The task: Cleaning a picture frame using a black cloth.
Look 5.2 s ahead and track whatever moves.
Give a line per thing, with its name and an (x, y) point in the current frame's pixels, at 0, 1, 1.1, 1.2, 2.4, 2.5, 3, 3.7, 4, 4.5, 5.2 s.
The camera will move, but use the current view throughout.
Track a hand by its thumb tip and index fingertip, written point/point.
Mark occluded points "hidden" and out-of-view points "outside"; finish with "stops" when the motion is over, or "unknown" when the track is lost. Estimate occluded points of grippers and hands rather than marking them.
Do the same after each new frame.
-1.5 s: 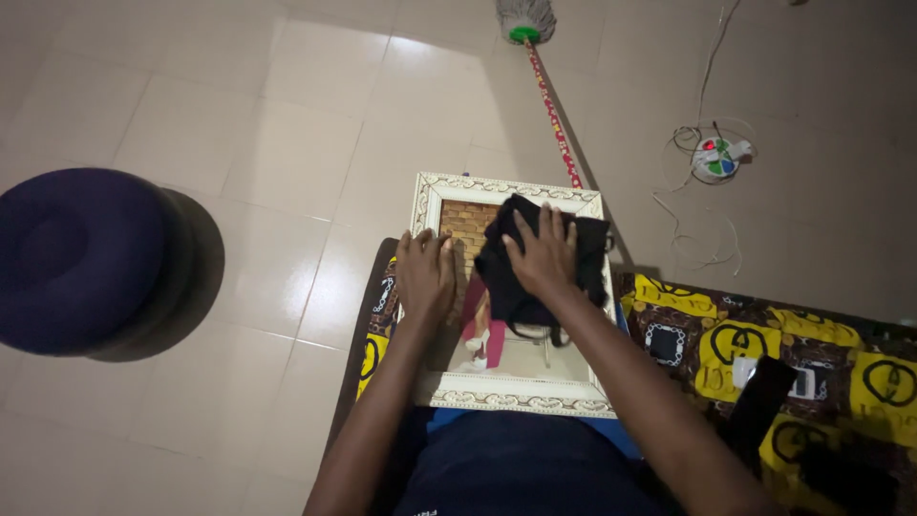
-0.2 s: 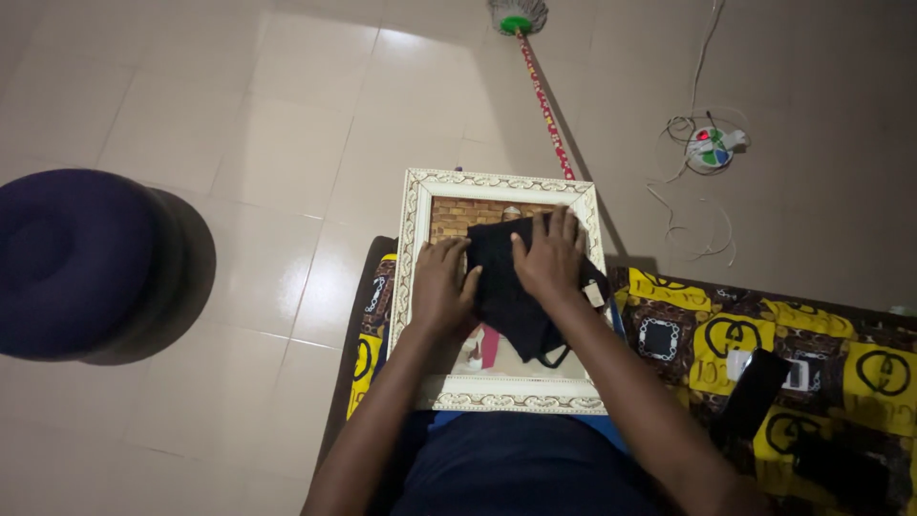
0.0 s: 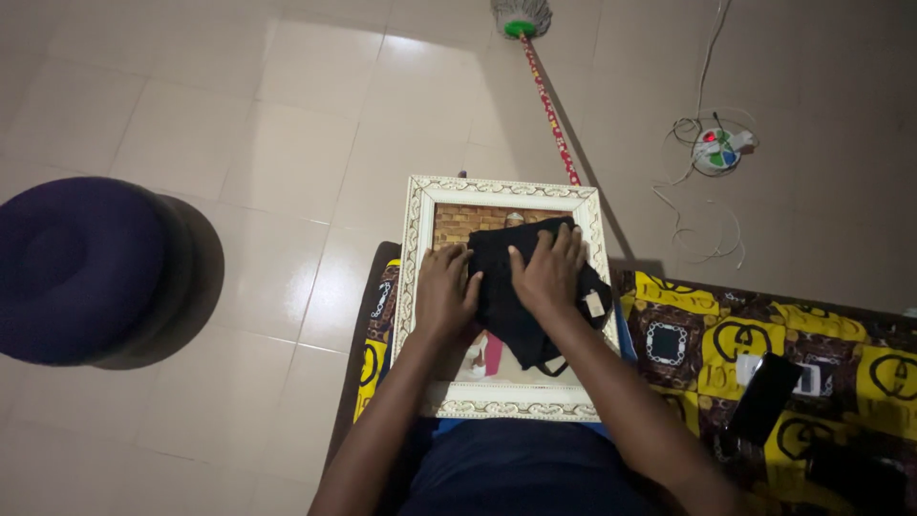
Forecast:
black cloth: (527, 290) (476, 271) (478, 279) (485, 294) (508, 277) (526, 281) (550, 331) (536, 349) (517, 293) (497, 332) (504, 371)
white ornate picture frame with portrait: (504, 297) (509, 294) (510, 296) (511, 296) (505, 308) (508, 310) (507, 308) (501, 300) (503, 303) (510, 316) (509, 307)
left hand: (478, 275)/(469, 250) (419, 252)/(416, 227) (411, 254)/(411, 230) (402, 253)/(401, 230) (448, 257)/(428, 237) (453, 258)/(431, 235) (490, 279)/(475, 250) (492, 302)/(465, 257) (475, 281)/(455, 252) (455, 285)/(443, 261) (448, 281)/(444, 264)
right hand: (514, 248)/(549, 228) (432, 264)/(428, 220) (439, 278)/(427, 231) (449, 299)/(431, 249) (478, 255)/(492, 218) (497, 252)/(519, 216) (523, 296)/(558, 262) (490, 342)/(525, 284) (477, 267)/(514, 224) (455, 323)/(449, 274) (474, 398)/(460, 376)

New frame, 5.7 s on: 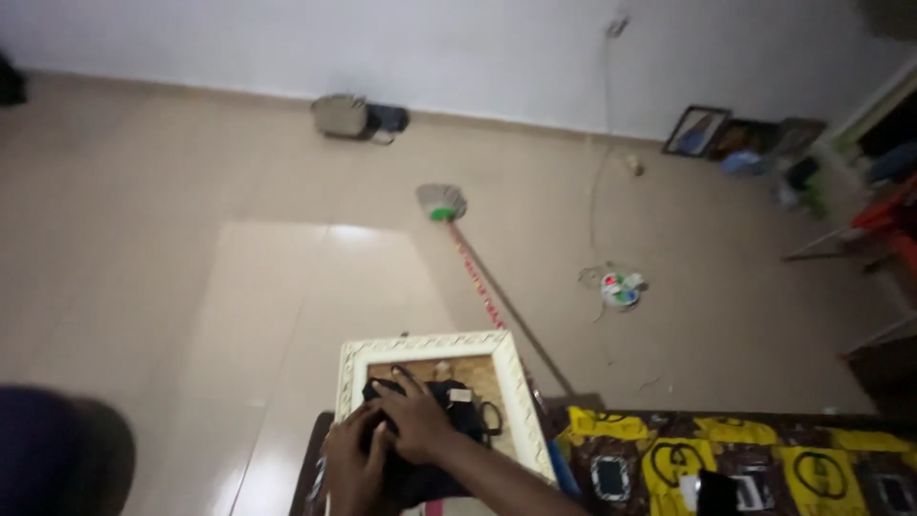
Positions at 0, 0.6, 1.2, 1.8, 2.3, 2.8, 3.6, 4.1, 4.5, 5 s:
black cloth: (427, 437) (497, 434) (468, 467) (441, 465) (436, 419) (498, 486) (461, 415) (431, 423) (444, 462) (441, 450)
left hand: (384, 424)/(376, 405) (389, 434)/(383, 411) (392, 429)/(384, 406) (401, 424)/(394, 402) stops
right hand: (388, 428)/(376, 401) (470, 412)/(474, 377) (438, 463)/(439, 418) (400, 463)/(392, 414) (397, 421)/(391, 383) (456, 477)/(476, 428) (429, 393)/(455, 356) (400, 427)/(387, 389) (413, 487)/(393, 440) (407, 463)/(400, 423)

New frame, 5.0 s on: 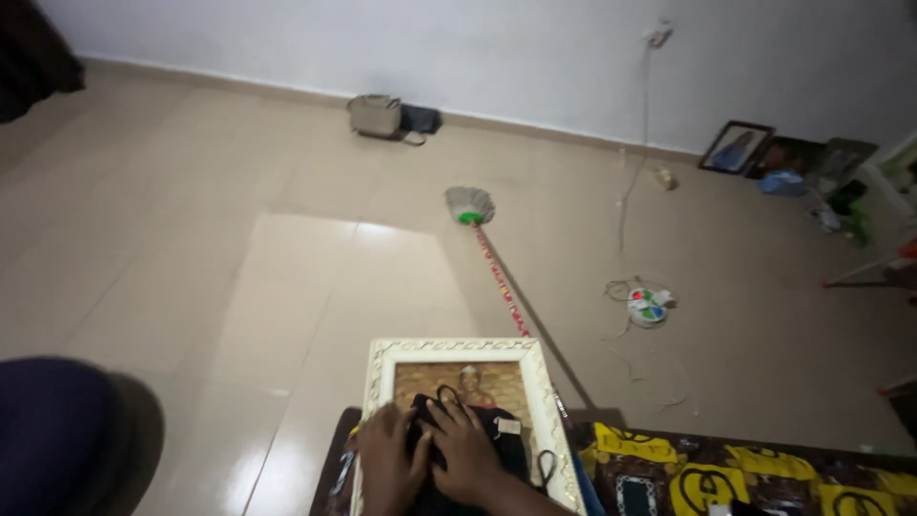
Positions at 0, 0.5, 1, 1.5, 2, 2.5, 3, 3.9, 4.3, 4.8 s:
black cloth: (466, 456) (515, 425) (503, 417) (448, 452) (501, 505) (525, 444) (523, 416) (437, 405) (422, 460) (450, 507)
white ornate picture frame with portrait: (461, 447) (463, 425) (461, 456) (467, 456) (470, 451) (462, 458) (457, 457) (455, 445) (461, 451) (468, 462)
left hand: (426, 434)/(405, 408) (399, 426)/(366, 389) (406, 440)/(370, 415) (413, 431)/(395, 403) (442, 442)/(429, 412) (446, 462)/(437, 418) (434, 460)/(428, 426) (416, 437)/(383, 400) (384, 434)/(353, 409) (406, 437)/(380, 404)
right hand: (431, 466)/(425, 425) (491, 399)/(511, 372) (478, 391)/(502, 366) (410, 449)/(408, 406) outside (510, 422)/(517, 400) (506, 392)/(519, 369) (410, 384)/(429, 351) (378, 479)/(372, 429) outside/(405, 484)

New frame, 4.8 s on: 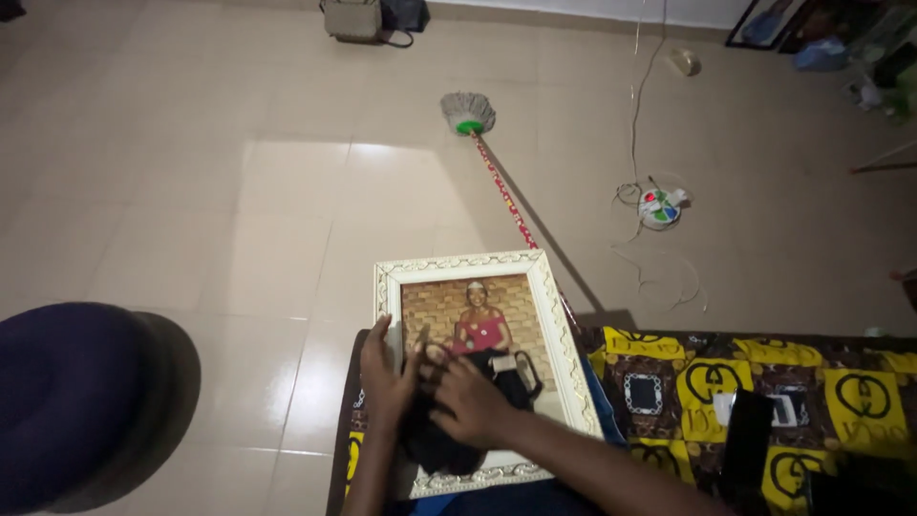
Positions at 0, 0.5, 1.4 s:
black cloth: (461, 407) (458, 316) (478, 383)
left hand: (414, 348)/(385, 318) (420, 336)/(386, 310) (434, 355)/(405, 323)
right hand: (428, 422)/(417, 389) (427, 316)/(425, 285) (441, 394)/(444, 344)

